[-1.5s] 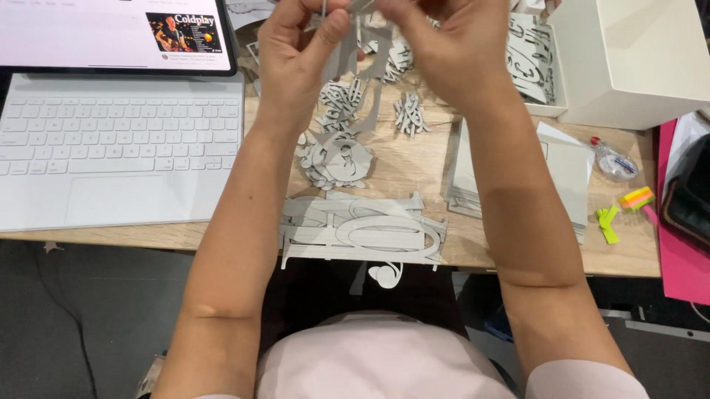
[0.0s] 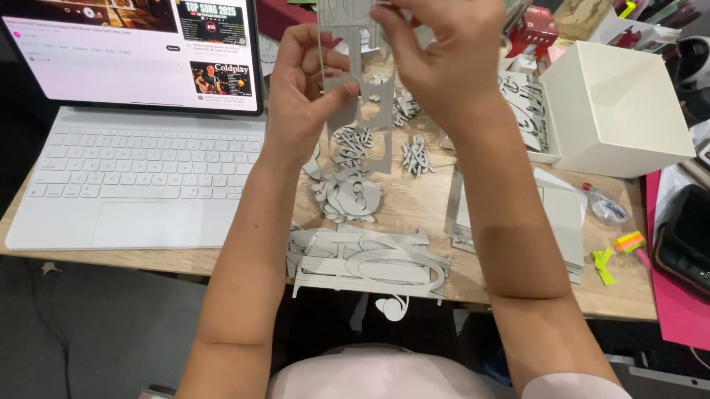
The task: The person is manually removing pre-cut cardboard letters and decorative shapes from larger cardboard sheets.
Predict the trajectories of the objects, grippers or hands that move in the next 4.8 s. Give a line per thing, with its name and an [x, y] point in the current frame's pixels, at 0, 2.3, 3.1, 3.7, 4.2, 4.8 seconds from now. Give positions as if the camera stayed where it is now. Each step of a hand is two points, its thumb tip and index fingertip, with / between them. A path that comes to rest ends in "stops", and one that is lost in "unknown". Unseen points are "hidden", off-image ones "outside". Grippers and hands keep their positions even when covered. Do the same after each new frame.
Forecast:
grey cardboard sheet with cut-out holes: [357, 83] [418, 263] [419, 244] [411, 250] [415, 249] [416, 256]
left hand: [360, 83]/[330, 42] [418, 216]/[422, 191] [426, 193]/[431, 180] [412, 179]/[414, 180] [419, 187]/[422, 187] [416, 193]/[417, 192]
right hand: [376, 4]/[381, 20] [506, 114]/[507, 110] [433, 182]/[441, 169] [422, 190]/[427, 174] [431, 179]/[426, 170] [439, 186]/[432, 192]

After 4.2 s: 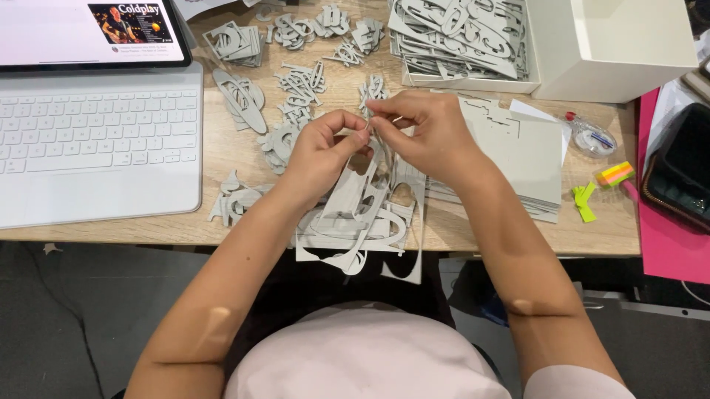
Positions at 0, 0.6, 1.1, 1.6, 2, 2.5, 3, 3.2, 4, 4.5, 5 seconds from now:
grey cardboard sheet with cut-out holes: [366, 199] [367, 207] [374, 199] [385, 190] [371, 193] [370, 196] [376, 202] [372, 208] [367, 217] [371, 199] [384, 190]
square cardboard letter cutout: hidden hidden hidden hidden hidden hidden [414, 91] [428, 64] [228, 41] stops
left hand: [367, 131]/[372, 131] [365, 138]/[364, 137] [383, 151]/[384, 137] [379, 148]/[370, 128] [375, 145]/[366, 113] [375, 141]/[372, 120] [372, 129]/[383, 112] [370, 131]/[382, 122] [360, 143]/[368, 136] [364, 127]/[370, 112] [381, 148]/[383, 117]
right hand: [375, 120]/[367, 110] [386, 127]/[376, 134] [404, 93]/[398, 97] [502, 29]/[500, 25] [389, 148]/[391, 136] [385, 154]/[392, 144] [426, 74]/[424, 86] [453, 49]/[450, 57] [242, 42]/[234, 21] [415, 114]/[395, 133] [442, 127]/[423, 131]

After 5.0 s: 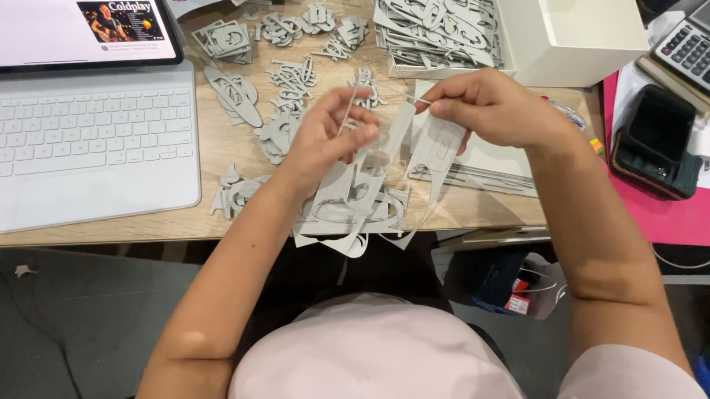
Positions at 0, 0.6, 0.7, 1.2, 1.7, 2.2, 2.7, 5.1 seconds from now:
grey cardboard sheet with cut-out holes: [379, 172] [357, 136] [355, 139] [351, 142] [356, 140] [352, 142] [349, 145] hidden
small slotted cardboard piece: hidden hidden hidden hidden [364, 99] [349, 92] [347, 91] hidden
left hand: [375, 131]/[374, 102] [362, 120]/[340, 101] [363, 122]/[348, 114] [363, 121]/[358, 128] [349, 112]/[337, 96] [348, 112]/[340, 95] [349, 112]/[353, 96] [449, 57]/[439, 33]
right hand: [430, 108]/[412, 115] [375, 106]/[378, 98] [372, 113]/[374, 102] [368, 111]/[366, 102] [465, 15]/outside [351, 122]/[355, 75] [379, 101]/[361, 73] unknown

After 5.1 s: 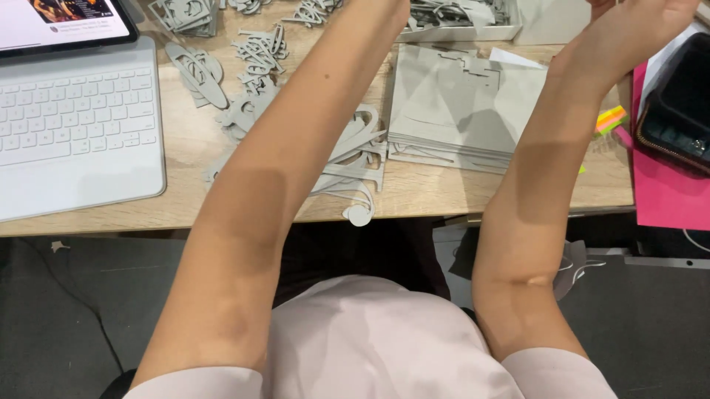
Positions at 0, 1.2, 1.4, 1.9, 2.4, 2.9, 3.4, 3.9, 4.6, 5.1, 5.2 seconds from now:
small slotted cardboard piece: hidden [421, 20] [413, 24] [385, 38] [382, 46] [382, 44] [388, 41] [393, 39] [389, 44] [386, 49] [382, 51]
large cardboard letter with oval loop: [338, 155] [338, 155] [324, 178] [319, 193] [318, 200] stops
pile of oval cardboard cutouts: [197, 74] [197, 74] [197, 74] [197, 74] [197, 74] [197, 74] [197, 74] [206, 80] [193, 81] [176, 83] [176, 83]
left hand: [433, 22]/outside [310, 245]/[277, 132] [312, 249]/[273, 169] [261, 238]/[269, 178] [256, 172]/[254, 129] [302, 147]/[285, 110] [273, 142]/[260, 107] [224, 85]/[217, 72] [201, 91]/[204, 79] [121, 55]/[130, 37] [114, 51]/[117, 35]

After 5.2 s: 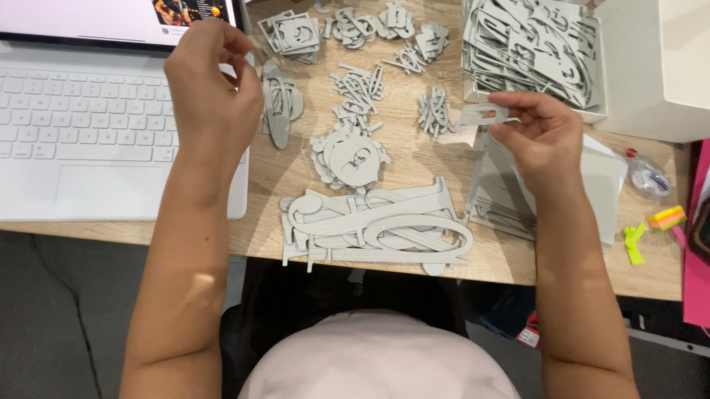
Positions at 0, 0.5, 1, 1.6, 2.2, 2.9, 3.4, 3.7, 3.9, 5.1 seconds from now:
small slotted cardboard piece: [484, 114] [474, 121] [467, 102] [429, 11] [436, 9] hidden hidden hidden hidden hidden
left hand: [235, 69]/[246, 56] [224, 60]/[232, 52] [251, 71]/[253, 65] [258, 66]/[252, 68] [260, 67]/[254, 67] [260, 67]/[253, 69] [260, 64]/[254, 70] [258, 62]/[250, 67] [257, 62]/[250, 68] [255, 71]/[251, 71]
right hand: [487, 128]/[498, 99] [489, 122]/[486, 100] [482, 98]/[486, 84] outside outside [435, 2]/[416, 10] [314, 11]/[330, 18] [330, 3]/[337, 15] [323, 13]/[325, 15] [314, 20]/[323, 12]

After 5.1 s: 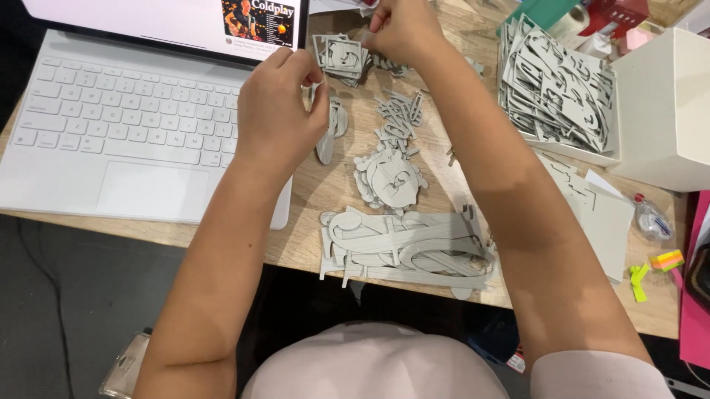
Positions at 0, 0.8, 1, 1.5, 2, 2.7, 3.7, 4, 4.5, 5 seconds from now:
full pre-cut grey cardboard sheet: [593, 222] [593, 222] [593, 222] [593, 222] [593, 222] [593, 222] outside outside outside [620, 295]
stack of grey cardboard sheets: [597, 238] [597, 238] [597, 238] [597, 238] [597, 238] [597, 238] [606, 258] [616, 271] stops
left hand: [317, 88]/[315, 88] [323, 84]/[319, 90] [323, 83]/[317, 90] [330, 89]/[322, 93] [411, 219]/[414, 163] [446, 299]/[457, 216] [450, 292]/[459, 228] [471, 280]/[475, 227] [523, 216]/[503, 164] [460, 214]/[481, 223]
right hand: [362, 43]/[373, 37] [440, 63]/[447, 44] [428, 72]/[430, 54] [441, 65]/[460, 67] [506, 269]/[495, 237] [556, 268]/[577, 218] [594, 293]/[583, 228] [655, 244]/[627, 230] [655, 160]/[645, 189] [550, 197]/[571, 209]

